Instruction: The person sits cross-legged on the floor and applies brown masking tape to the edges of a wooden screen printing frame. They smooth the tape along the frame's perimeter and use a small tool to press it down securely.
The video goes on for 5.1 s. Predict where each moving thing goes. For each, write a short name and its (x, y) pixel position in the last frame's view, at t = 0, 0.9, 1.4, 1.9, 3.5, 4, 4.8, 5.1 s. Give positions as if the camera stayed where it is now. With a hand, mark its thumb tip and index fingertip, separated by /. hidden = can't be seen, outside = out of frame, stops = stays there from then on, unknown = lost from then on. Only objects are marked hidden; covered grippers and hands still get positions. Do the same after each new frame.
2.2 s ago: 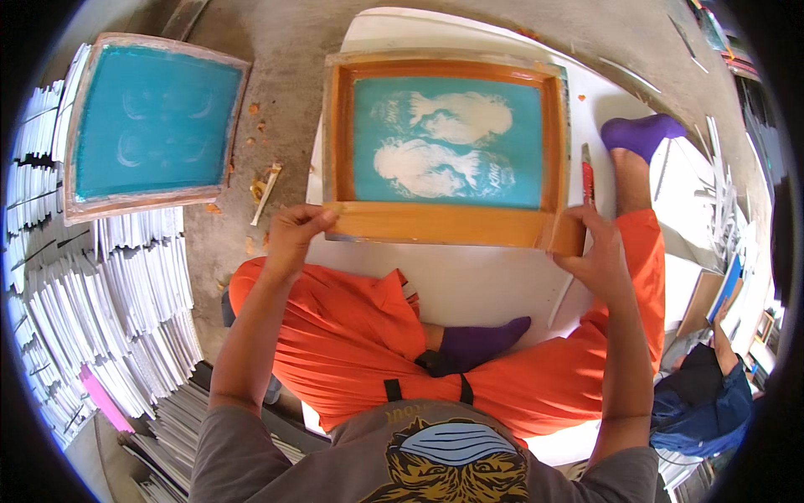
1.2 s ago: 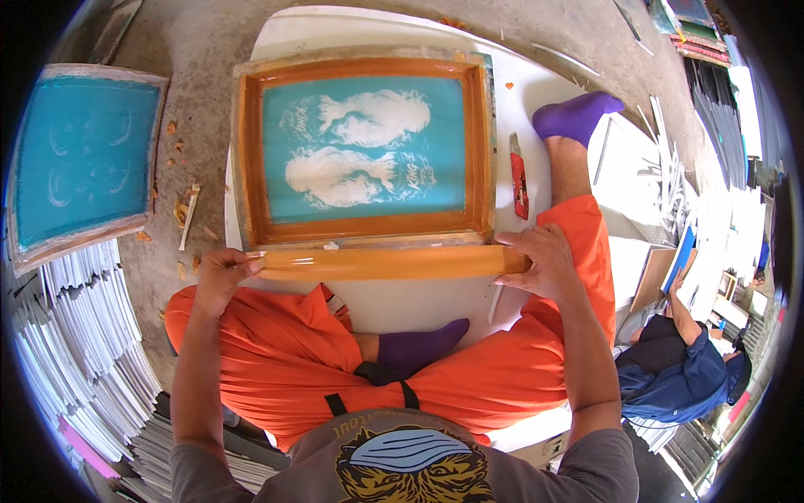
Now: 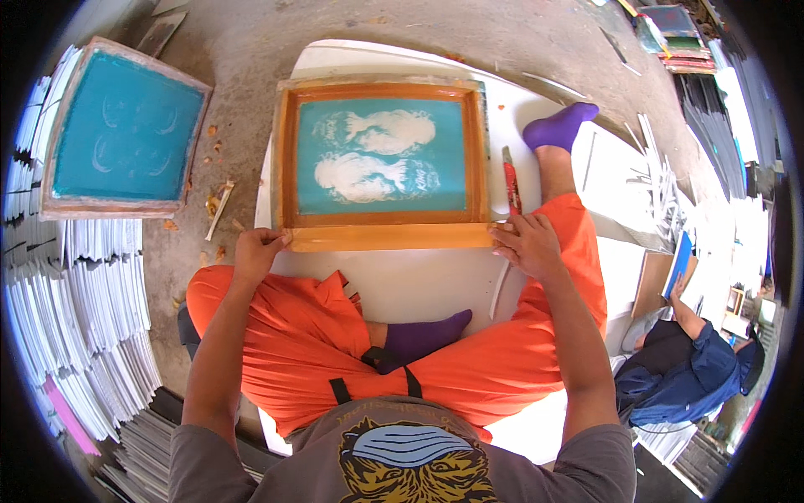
brown tape roll: (501, 236) (497, 231) (498, 229) (497, 230) (514, 225) stops

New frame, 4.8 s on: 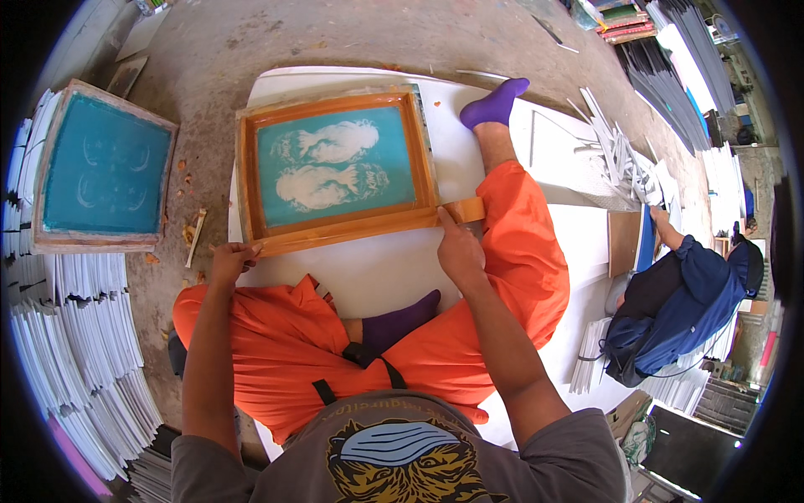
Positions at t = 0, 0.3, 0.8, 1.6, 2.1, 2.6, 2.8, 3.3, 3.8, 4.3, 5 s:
brown tape roll: (469, 210) (469, 210) (469, 210) (469, 210) (459, 213) (455, 218) (457, 198) (459, 150) stops
brown tape strip: (349, 230) (350, 230) (350, 231) (350, 227) (350, 227) (283, 218) (236, 225) (240, 218) (218, 258) (238, 269) (291, 203)
red utility knife: hidden hidden hidden hidden (458, 207) (463, 203) (473, 186) (456, 161) (457, 186) stops
left hand: (257, 246)/(254, 253) (257, 245)/(254, 253) (258, 245)/(253, 253) (260, 239)/(256, 248) (257, 238)/(254, 246) (189, 211)/(191, 211) (187, 207)/(187, 205) (209, 198)/(207, 197) (162, 240)/(155, 227) (129, 274)/(120, 266) (141, 194)/(142, 191)
right hand: (453, 238)/(445, 209) (451, 233)/(445, 209) (451, 240)/(445, 210) (451, 265)/(449, 234) (457, 223)/(468, 199) (459, 217)/(468, 208) (463, 202)/(474, 199) (445, 174)/(464, 159) (289, 231)/(263, 168) (303, 272)/(307, 260) (434, 218)/(433, 213)

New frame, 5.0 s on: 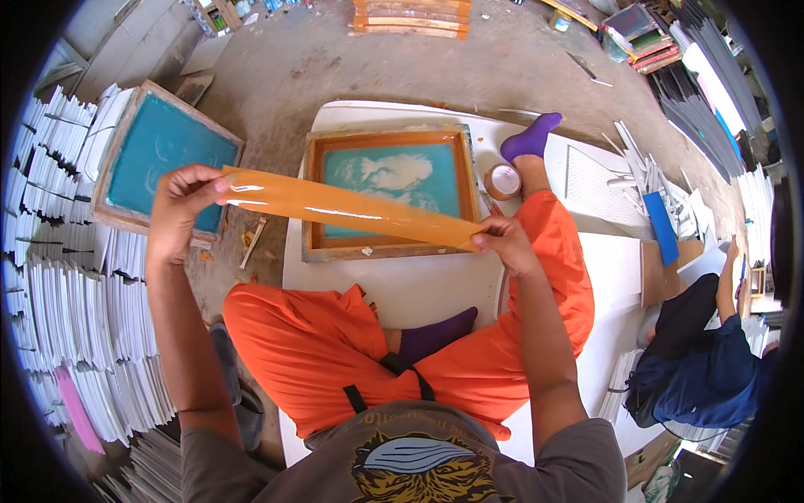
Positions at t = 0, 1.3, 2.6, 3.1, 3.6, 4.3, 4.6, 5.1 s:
brown tape strip: (352, 210) (391, 232) (390, 242) (391, 245) (392, 247) stops
left hand: (226, 181)/(226, 180) (302, 238)/(299, 238) (303, 252)/(316, 243) (305, 254)/(316, 247) (303, 257)/(316, 248) (308, 262)/(319, 254) (311, 261)/(318, 255) (314, 260)/(318, 256)
right hand: (473, 238)/(473, 234) (484, 223)/(479, 219) (482, 236)/(471, 233) (481, 237)/(471, 237) (474, 240)/(468, 241) (476, 245)/(470, 246) stops

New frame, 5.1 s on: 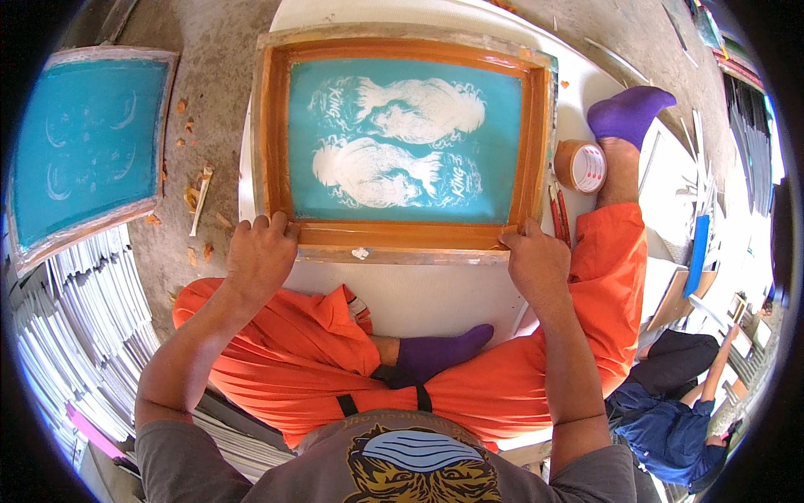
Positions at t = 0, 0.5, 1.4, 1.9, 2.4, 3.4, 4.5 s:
left hand: (283, 240)/(289, 230) (286, 238)/(283, 233) (326, 247)/(327, 209) (405, 266)/(408, 231) (405, 264)/(403, 237) (266, 232)/(261, 226) (276, 218)/(267, 211)
right hand: (518, 245)/(508, 240) (515, 245)/(505, 242) (466, 265)/(470, 225) (433, 271)/(431, 235) (435, 268)/(432, 233) (389, 267)/(386, 231) (374, 258)/(377, 235)

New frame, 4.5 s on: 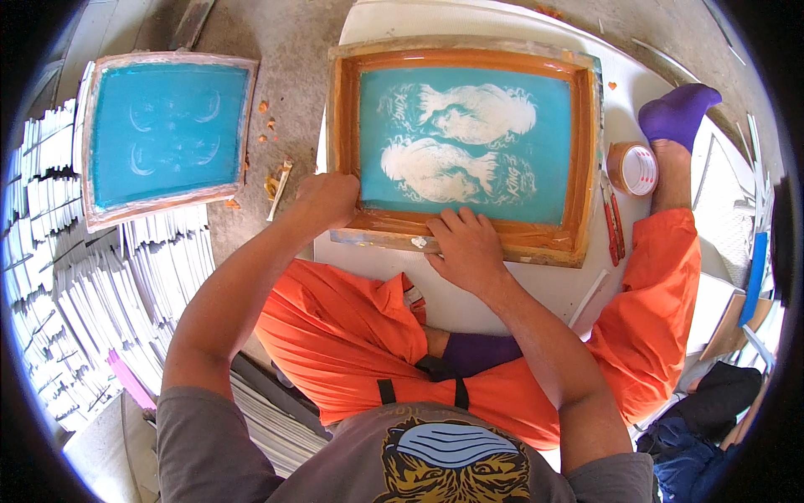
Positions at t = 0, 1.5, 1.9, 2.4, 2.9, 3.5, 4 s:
left hand: (347, 208)/(339, 201) (351, 203)/(348, 197) (353, 210)/(348, 194) (342, 196)/(340, 185) (350, 210)/(336, 203) (353, 210)/(342, 201) (353, 210)/(343, 200)
right hand: (434, 251)/(438, 230) (431, 251)/(434, 228) (434, 251)/(435, 225) (435, 251)/(437, 226) (431, 249)/(432, 223) (408, 245)/(412, 220) (396, 245)/(400, 219)

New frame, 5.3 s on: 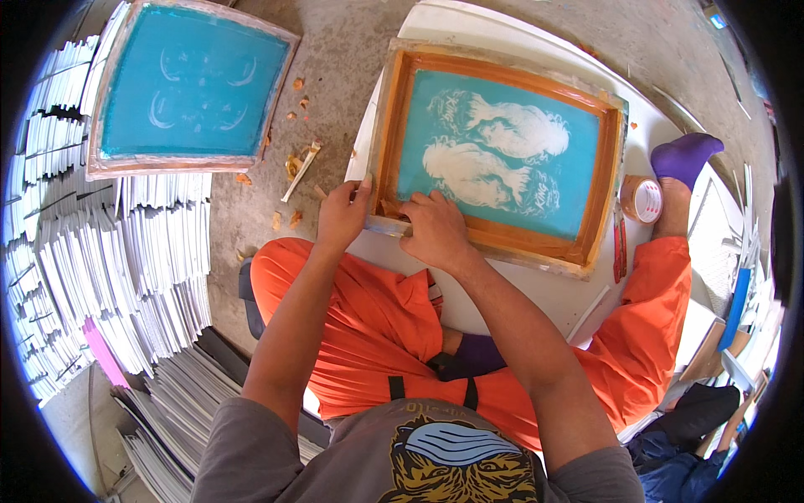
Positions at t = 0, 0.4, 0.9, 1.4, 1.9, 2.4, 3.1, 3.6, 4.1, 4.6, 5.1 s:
left hand: (369, 179)/(362, 186) (369, 182)/(365, 186) (369, 182)/(367, 187) (371, 183)/(367, 186) (376, 185)/(372, 187) (378, 184)/(372, 187) (380, 183)/(376, 187) (379, 190)/(363, 172) (399, 239)/(411, 214) (406, 240)/(412, 222) (419, 241)/(430, 223)
right hand: (411, 237)/(407, 215) (407, 237)/(401, 212) (399, 237)/(391, 210) (398, 235)/(395, 211) (391, 237)/(391, 215) (392, 238)/(391, 214) (388, 234)/(395, 208) (420, 246)/(428, 200) (417, 253)/(421, 221) (441, 254)/(447, 224) (460, 257)/(465, 230)

